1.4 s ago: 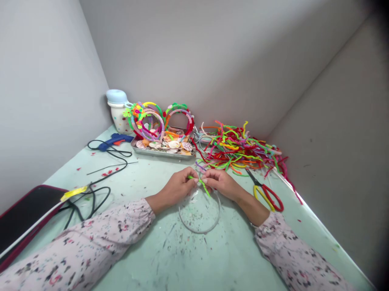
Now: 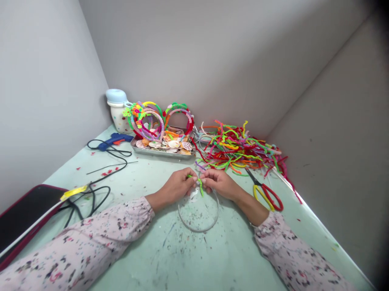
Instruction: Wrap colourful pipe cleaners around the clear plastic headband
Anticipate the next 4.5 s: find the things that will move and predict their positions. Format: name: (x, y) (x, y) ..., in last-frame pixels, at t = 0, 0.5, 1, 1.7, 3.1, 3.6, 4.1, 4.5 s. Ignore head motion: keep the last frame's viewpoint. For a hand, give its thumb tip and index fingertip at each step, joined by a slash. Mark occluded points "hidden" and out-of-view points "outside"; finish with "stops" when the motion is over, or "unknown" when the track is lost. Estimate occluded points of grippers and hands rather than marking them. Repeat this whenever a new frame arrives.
clear plastic headband: (198, 231) (199, 232) (199, 232) (198, 232) (200, 221) (201, 222) (201, 225) (201, 225)

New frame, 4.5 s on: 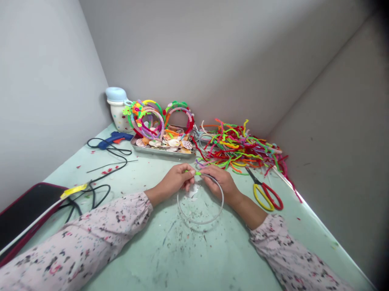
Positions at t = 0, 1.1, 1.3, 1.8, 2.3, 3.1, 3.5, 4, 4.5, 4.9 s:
right hand: (205, 176)/(198, 174) (207, 177)/(199, 174) (206, 177)/(199, 175) (205, 176)/(199, 171) (214, 164)/(212, 169) (203, 174)/(201, 178) (204, 175)/(203, 179) (203, 176)/(203, 179) (203, 177)/(200, 177) (202, 180)/(200, 176)

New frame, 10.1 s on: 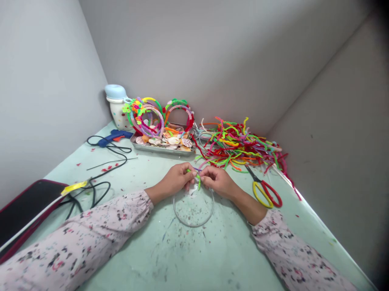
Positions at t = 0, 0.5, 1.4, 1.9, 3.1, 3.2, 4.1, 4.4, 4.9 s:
lime green pipe cleaner: (198, 178) (197, 177) (197, 176) (197, 175) (196, 170) stops
right hand: (201, 179)/(200, 179) (201, 179)/(200, 180) (203, 178)/(199, 178) (203, 179)/(198, 178) (200, 178)/(196, 172) stops

